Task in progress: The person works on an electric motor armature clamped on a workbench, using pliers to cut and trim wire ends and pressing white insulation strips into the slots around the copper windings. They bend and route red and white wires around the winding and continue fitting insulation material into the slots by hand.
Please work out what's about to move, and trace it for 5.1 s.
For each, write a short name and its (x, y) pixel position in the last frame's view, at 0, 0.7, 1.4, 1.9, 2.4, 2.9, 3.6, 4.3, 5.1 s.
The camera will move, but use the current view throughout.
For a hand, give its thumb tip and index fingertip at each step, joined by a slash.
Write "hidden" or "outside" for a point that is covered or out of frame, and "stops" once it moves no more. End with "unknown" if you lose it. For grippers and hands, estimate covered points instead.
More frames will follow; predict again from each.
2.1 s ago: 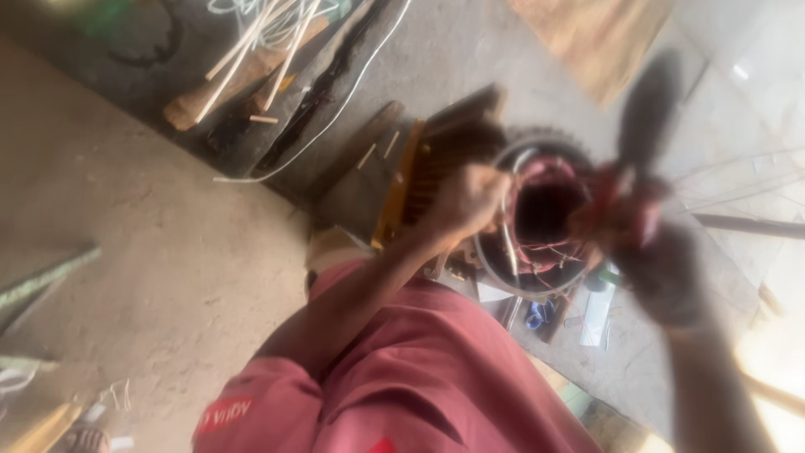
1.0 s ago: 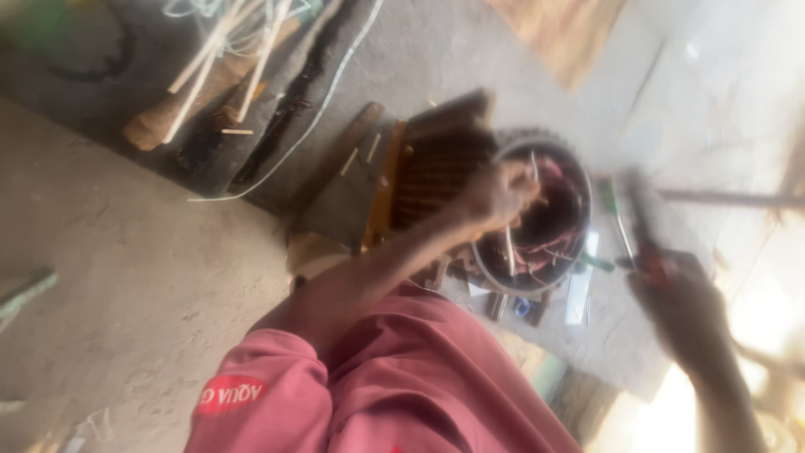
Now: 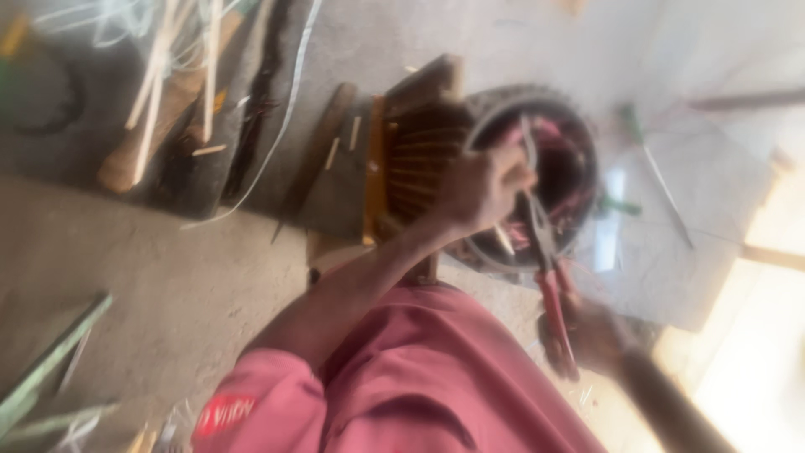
red-handled pliers: (550, 267) (572, 243) (581, 250) (552, 248) (569, 247) (537, 259) (543, 248) (556, 249) (558, 251)
left hand: (525, 177)/(523, 177) (524, 161)/(518, 145) (520, 165)/(518, 146) (521, 169)/(517, 169) (517, 166)/(516, 136) (519, 171)/(522, 155) (523, 163)/(521, 124) (518, 164)/(516, 133) (520, 165)/(516, 131)
right hand: (561, 300)/(556, 289) (571, 271)/(585, 235) (573, 300)/(587, 250) (546, 284)/(538, 275) (563, 296)/(574, 253) (543, 289)/(526, 273) (529, 288)/(525, 265) (554, 290)/(559, 270) (555, 295)/(556, 272)

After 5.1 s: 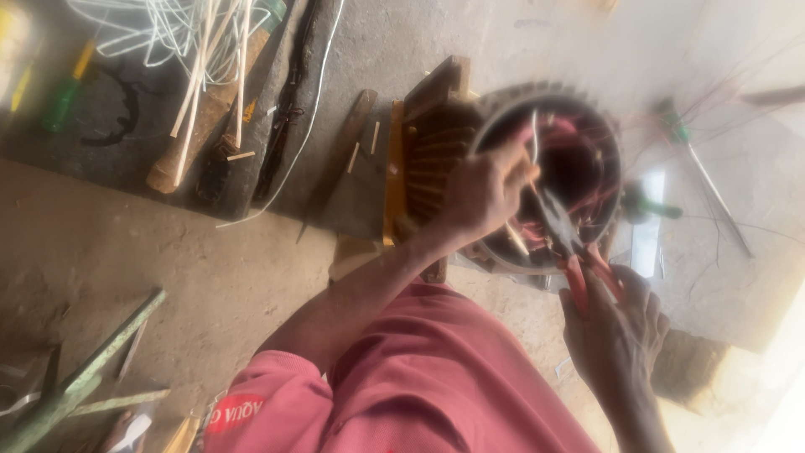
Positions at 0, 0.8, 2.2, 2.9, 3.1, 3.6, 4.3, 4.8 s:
red-handled pliers: (575, 252) (576, 257) (580, 257) (570, 272) (576, 267) (513, 307) (301, 122) (301, 122)
left hand: (531, 165)/(528, 131) (530, 167)/(527, 135) (532, 168)/(530, 135) (534, 170)/(536, 154) (533, 167)/(535, 154) (432, 235)/(419, 221) (246, 217)/(234, 202) (197, 174)/(195, 169)
right hand: (571, 297)/(573, 273) (571, 299)/(578, 259) (578, 295)/(584, 254) (588, 301)/(564, 316) (589, 324)/(555, 310) (529, 335)/(520, 317) (318, 232)/(343, 189) (482, 259)/(493, 254)

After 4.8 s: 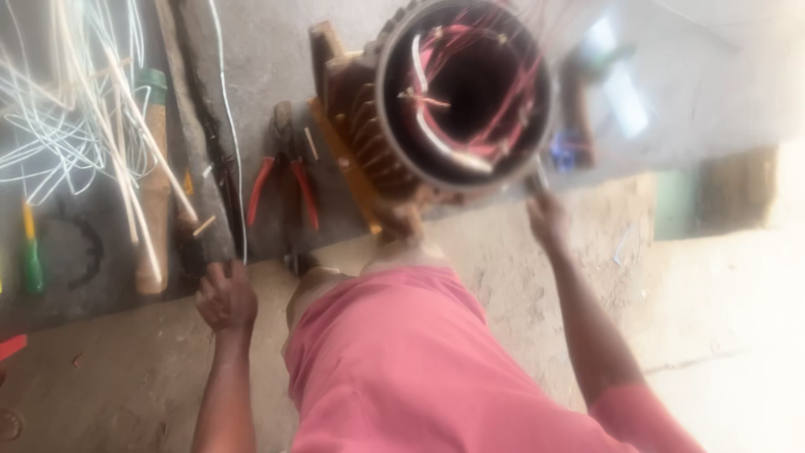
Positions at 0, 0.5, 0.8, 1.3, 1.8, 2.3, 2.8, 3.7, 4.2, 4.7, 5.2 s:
blue-handled scissors: (561, 150) (555, 112) (571, 153) (423, 243) (359, 251) (340, 195) (311, 193) stops
long white insulation sleeve: (228, 113) (237, 124) (240, 99) (284, 104) (298, 83) (306, 75) stops
short white insulation sleeve piece: hidden hidden hidden hidden hidden (284, 252) (419, 187) (491, 88) (501, 87) stops
left hand: (241, 253)/(237, 249) (263, 223)/(264, 225) (266, 224)/(271, 226) (299, 239)/(298, 240) (294, 230)/(292, 229) (282, 234)/(280, 227) (414, 193)/(408, 193) (477, 85)/(465, 80) (485, 81)/(473, 77) (483, 77)/(474, 73) (483, 74)/(475, 74)
right hand: (522, 188)/(528, 179) (537, 109)/(550, 100) (548, 154)/(555, 155) (435, 253)/(418, 238) (365, 274)/(350, 244) (327, 196)/(337, 169) (425, 205)/(426, 190) (515, 86)/(509, 91) (522, 84)/(517, 89) (517, 84)/(518, 92) (519, 88)/(513, 99)

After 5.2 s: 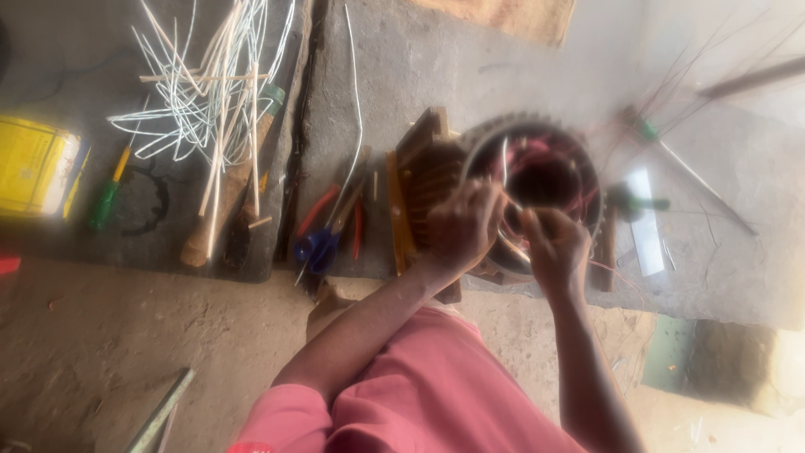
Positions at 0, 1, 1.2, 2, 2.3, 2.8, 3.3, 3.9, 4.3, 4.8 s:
left hand: (502, 194)/(496, 191) (502, 195)/(496, 196) (504, 196)/(497, 198) (504, 194)/(500, 203) (516, 192)/(524, 191) (527, 190)/(533, 185) (529, 189)/(537, 186) (521, 189)/(529, 187) (527, 185)/(530, 188) (520, 191)/(523, 191)
right hand: (529, 214)/(523, 220) (525, 202)/(520, 209) (526, 201)/(521, 211) (511, 198)/(515, 207) (524, 186)/(537, 209) (547, 194)/(539, 208) (538, 184)/(545, 191) (550, 182)/(541, 205) (540, 193)/(546, 201) (547, 205)/(556, 221)

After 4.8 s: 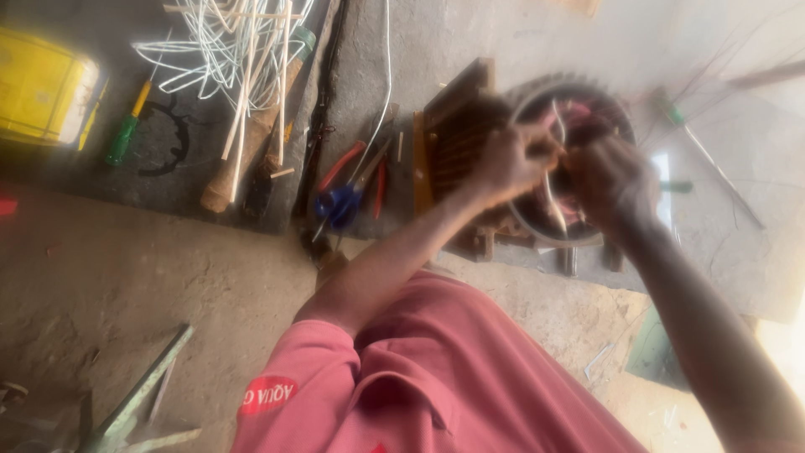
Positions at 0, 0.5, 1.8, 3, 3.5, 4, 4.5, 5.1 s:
blue-handled scissors: (345, 193) (345, 193) (345, 193) (345, 193) (345, 193) (353, 184) (438, 212) (595, 256)
left hand: (550, 156)/(552, 157) (550, 156)/(556, 153) (543, 156)/(549, 153) (545, 154)/(552, 152) (510, 147)/(514, 139) (371, 195)/(353, 172) (422, 192)/(446, 181) (549, 172)/(543, 157)
right hand: (574, 174)/(581, 190) (566, 165)/(570, 167) (557, 161)/(561, 176) (567, 160)/(568, 160) (582, 177)/(589, 167) (536, 250)/(543, 254) (489, 251)/(464, 235) (565, 283)/(579, 242)

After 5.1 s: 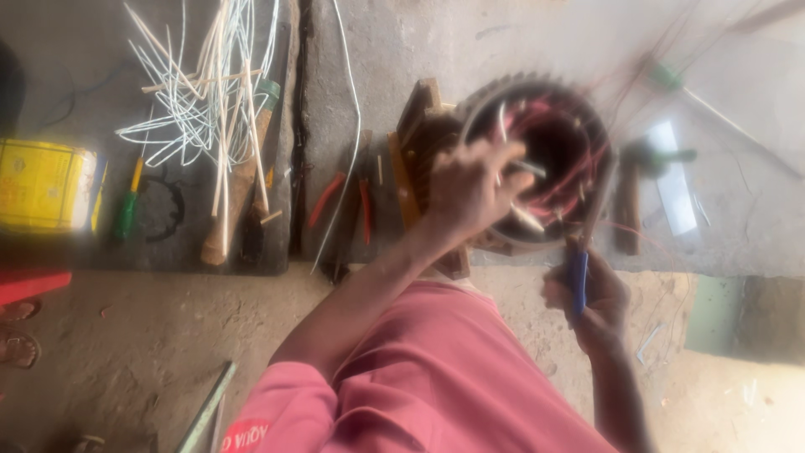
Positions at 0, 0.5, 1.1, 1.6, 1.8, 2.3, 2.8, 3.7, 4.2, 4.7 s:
blue-handled scissors: (582, 252) (530, 234) (532, 237) (512, 230) (408, 222) (353, 209) (318, 211) stops
short white insulation sleeve piece: (530, 167) (519, 170) (524, 184) (512, 164) (512, 164) (512, 164) (512, 164) (523, 184) (493, 173) (509, 189)
left hand: (522, 174)/(514, 159) (506, 162)/(508, 165) (526, 176)/(522, 163) (441, 109)/(435, 115) (331, 149)/(315, 139) (340, 166)/(342, 170) (474, 187)/(460, 171) (529, 193)/(522, 198) (469, 169)/(473, 188) (502, 174)/(491, 179)
right hand: (555, 284)/(569, 238) (509, 264)/(528, 225) (514, 256)/(538, 217) (497, 261)/(524, 218) (419, 255)/(417, 228) (421, 248)/(416, 238) (516, 143)/(500, 153) (502, 169)/(495, 177) (538, 197)/(529, 189) (507, 222)/(510, 214)

